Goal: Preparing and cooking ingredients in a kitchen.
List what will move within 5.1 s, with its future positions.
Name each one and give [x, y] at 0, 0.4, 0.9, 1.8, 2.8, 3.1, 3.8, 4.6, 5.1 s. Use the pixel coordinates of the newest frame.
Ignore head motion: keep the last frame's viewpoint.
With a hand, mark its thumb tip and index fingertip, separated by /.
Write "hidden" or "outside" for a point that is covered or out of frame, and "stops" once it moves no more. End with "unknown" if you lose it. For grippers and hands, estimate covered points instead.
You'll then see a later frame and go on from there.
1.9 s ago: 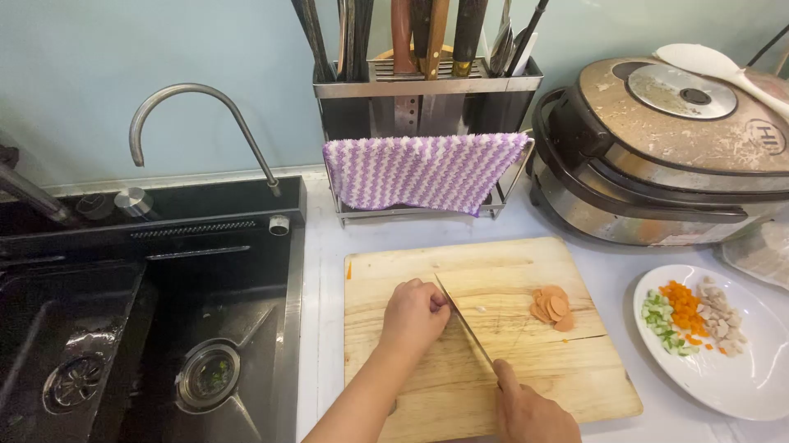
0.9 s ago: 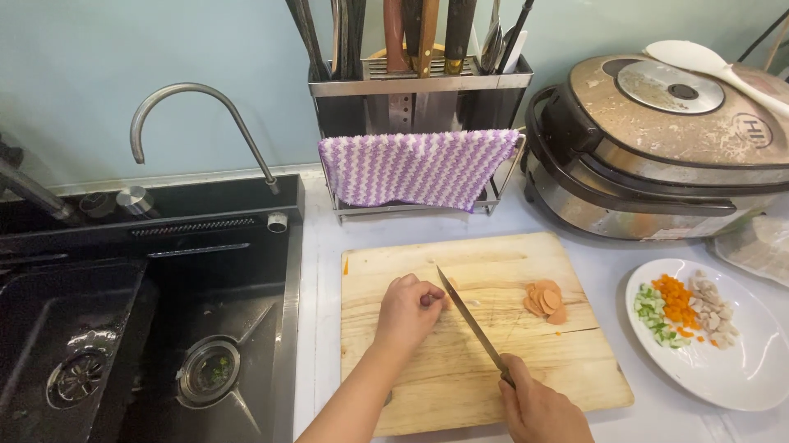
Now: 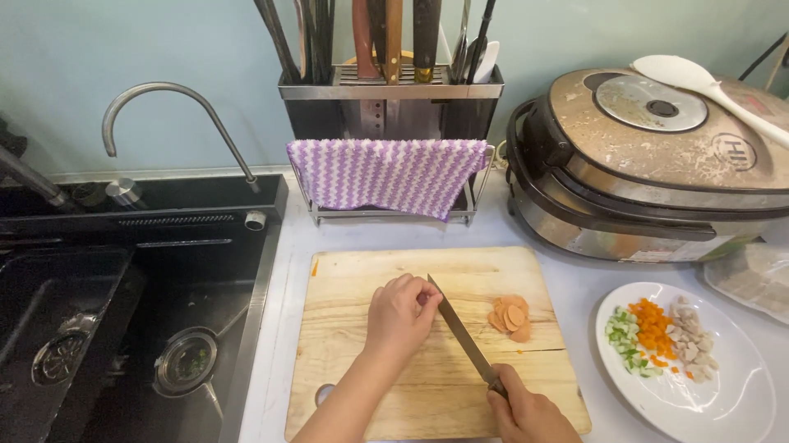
kitchen knife: [465, 337] [472, 358] [451, 323] [430, 323] [427, 325] [441, 329] [448, 324] [445, 324] [432, 318]
sausage slice: hidden [526, 316] [399, 305] [397, 303] [398, 300] hidden hidden hidden hidden
sausage slice: hidden hidden [449, 269] [449, 269] [449, 269] [449, 269] [431, 242] [388, 289] [402, 297]
left hand: [439, 301]/[432, 302] [519, 321]/[525, 312] [401, 303]/[396, 303] [394, 301]/[385, 309] [393, 300]/[387, 304] [395, 298]/[389, 300] [431, 242]/[436, 236] [392, 287]/[389, 285] [406, 294]/[393, 294]
right hand: [495, 396]/[495, 371] [490, 399]/[492, 372] [478, 381]/[479, 358] [460, 384]/[463, 355] [454, 383]/[459, 356] [473, 390]/[477, 366] [477, 384]/[479, 356] [474, 378]/[478, 357] [459, 372]/[464, 352]

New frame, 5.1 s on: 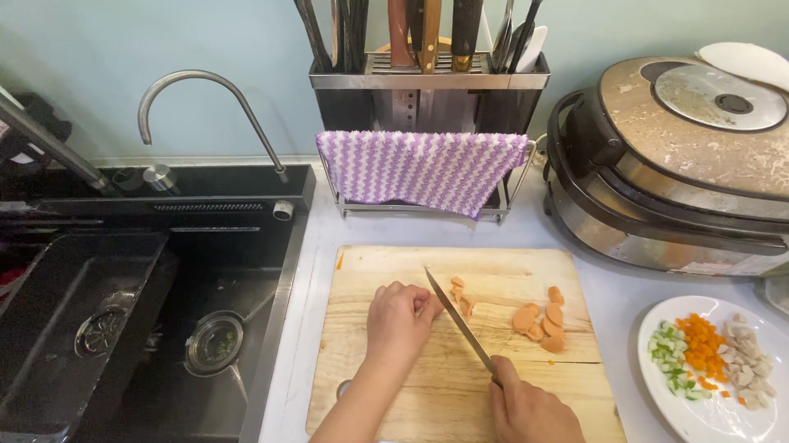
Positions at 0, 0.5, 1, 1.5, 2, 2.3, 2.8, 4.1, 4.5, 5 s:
kitchen knife: [465, 330] [461, 329] [466, 330] [469, 337] [454, 334] [486, 332] [511, 368] [463, 329] stops
sausage slice: hidden hidden [523, 319] [523, 319] [523, 319] [523, 319] [537, 320] [425, 304] stops
left hand: [440, 304]/[426, 303] [437, 310]/[420, 313] [418, 304]/[416, 307] [429, 310]/[420, 312] [426, 309]/[417, 311] [445, 298]/[445, 295] [531, 324]/[533, 321] [427, 301]/[412, 303] [425, 305]/[415, 305] [425, 307]/[412, 310]
right hand: [493, 388]/[497, 366] [494, 388]/[498, 364] [500, 391]/[504, 365] [503, 399]/[506, 372] [486, 394]/[488, 367] [515, 396]/[518, 370] [520, 402]/[520, 377] [497, 389]/[500, 362] [491, 385]/[491, 355] [500, 392]/[501, 362]

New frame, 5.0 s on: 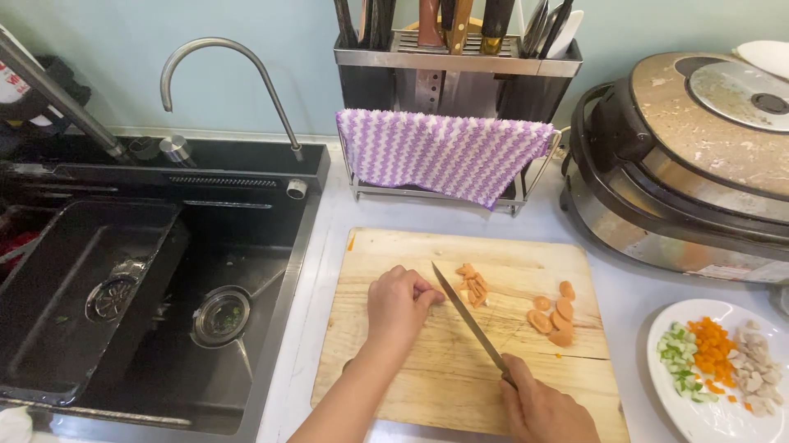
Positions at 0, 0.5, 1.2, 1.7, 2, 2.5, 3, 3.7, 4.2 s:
kitchen knife: [471, 322] [470, 323] [460, 322] [460, 323] [461, 324] [510, 350] [475, 305] [481, 323] [463, 320]
sausage slice: hidden hidden [543, 305] [543, 305] [543, 305] [543, 305] [563, 305] [436, 302] [438, 299]
left hand: [439, 296]/[426, 298] [432, 296]/[424, 298] [433, 297]/[420, 300] [431, 298]/[420, 301] [435, 300]/[424, 302] [520, 294]/[513, 288] [554, 320]/[558, 311] [437, 299]/[429, 296] [437, 298]/[427, 299]
right hand: [509, 387]/[511, 358] [496, 380]/[498, 352] [492, 383]/[494, 355] [499, 384]/[499, 354] [494, 384]/[498, 358] [526, 394]/[531, 369] [519, 395]/[523, 370] [510, 389]/[515, 366] [492, 380]/[494, 356]

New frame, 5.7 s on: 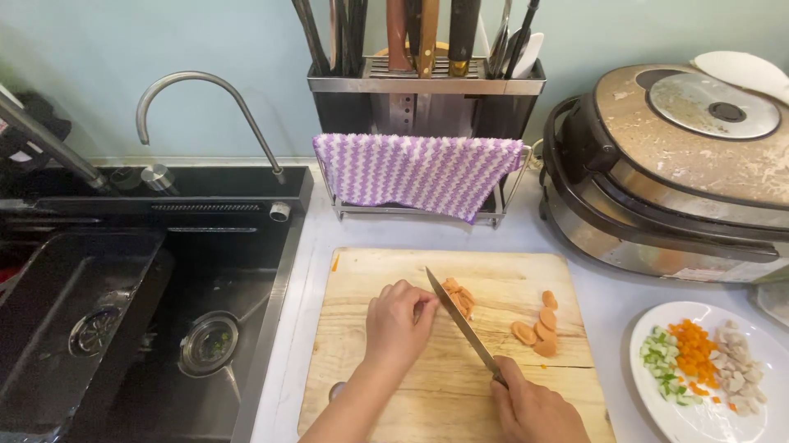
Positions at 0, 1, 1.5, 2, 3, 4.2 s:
kitchen knife: [466, 329] [444, 305] [446, 305] [446, 325] [450, 328] [432, 326]
sausage slice: [549, 299] [537, 296] [536, 297] [400, 293] [409, 299] [406, 303]
left hand: [435, 304]/[428, 306] [525, 310]/[534, 302] [523, 320]/[532, 315] [403, 296]/[395, 289] [409, 299]/[404, 301] [403, 301]/[398, 304]
right hand: [497, 389]/[500, 367] [488, 387]/[490, 362] [488, 387]/[493, 356] [484, 385]/[484, 356] [484, 390]/[487, 365] [464, 379]/[467, 358]

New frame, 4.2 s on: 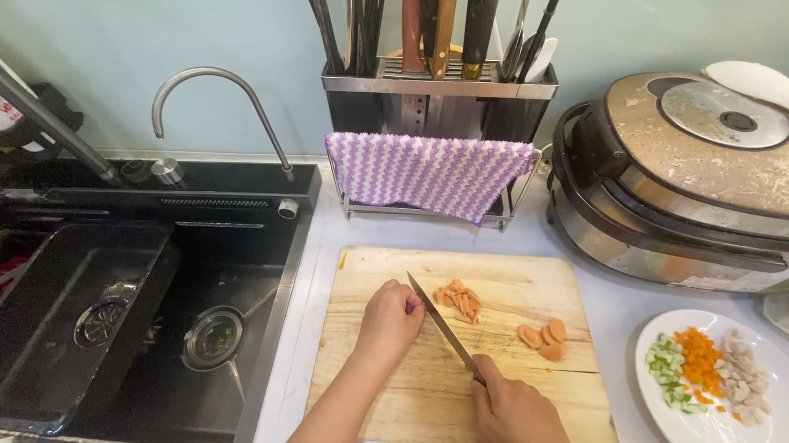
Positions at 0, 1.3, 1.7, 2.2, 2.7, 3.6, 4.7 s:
kitchen knife: [446, 332] [491, 365] [467, 337] [449, 334] [459, 329] [445, 330] [435, 329]
sausage slice: [529, 336] [523, 322] [415, 303] [419, 312] [421, 305] [419, 308] [411, 309]
left hand: [419, 306]/[414, 309] [521, 326]/[526, 322] [420, 305]/[419, 296] [414, 311]/[413, 311] [420, 304]/[416, 304] [413, 306]/[410, 308] [409, 309]/[403, 309]
right hand: [478, 387]/[481, 366] [508, 407]/[505, 377] [501, 402]/[502, 380] [479, 394]/[480, 366] [487, 385]/[490, 364] [475, 383]/[478, 363] [464, 383]/[468, 360]

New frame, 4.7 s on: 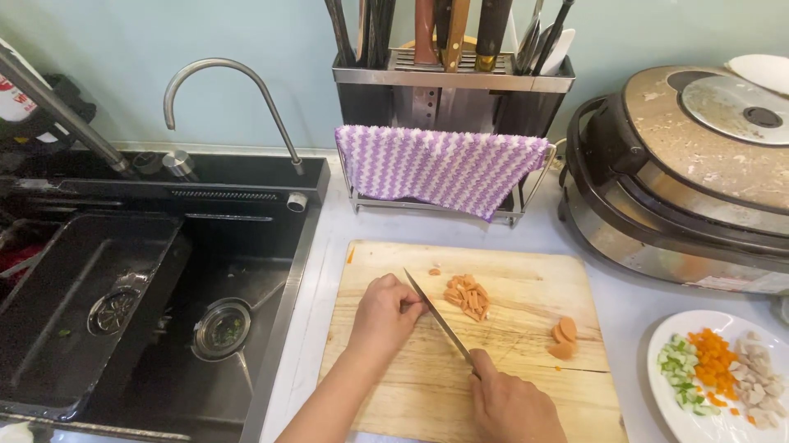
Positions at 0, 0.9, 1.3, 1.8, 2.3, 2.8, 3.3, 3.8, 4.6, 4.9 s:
kitchen knife: [446, 329] [476, 327] [481, 337] [461, 334] [459, 330] [467, 331] [463, 330] [456, 335] [471, 325] [476, 347]
sausage slice: [567, 327] [586, 349] [440, 277] [428, 306] [426, 308] [429, 308] [429, 308] [427, 308] hidden hidden
sausage slice: hidden hidden [562, 339] [562, 339] [562, 339] [562, 339] [562, 339] [562, 339] [575, 345] [511, 271]
left hand: [421, 308]/[415, 307] [563, 358]/[585, 357] [437, 284]/[443, 269] [431, 306]/[422, 305] [423, 306]/[419, 307] [426, 307]/[415, 312] [426, 306]/[415, 311] [425, 308]/[415, 312] [563, 360]/[572, 355] [516, 274]/[518, 272]
right hand: [475, 384]/[479, 360] [519, 414]/[518, 375] [514, 400]/[518, 368] [493, 396]/[495, 365] [492, 388]/[491, 356] [497, 391]/[496, 361] [494, 387]/[492, 354] [492, 389]/[489, 354] [519, 412]/[514, 374] [503, 396]/[501, 363]

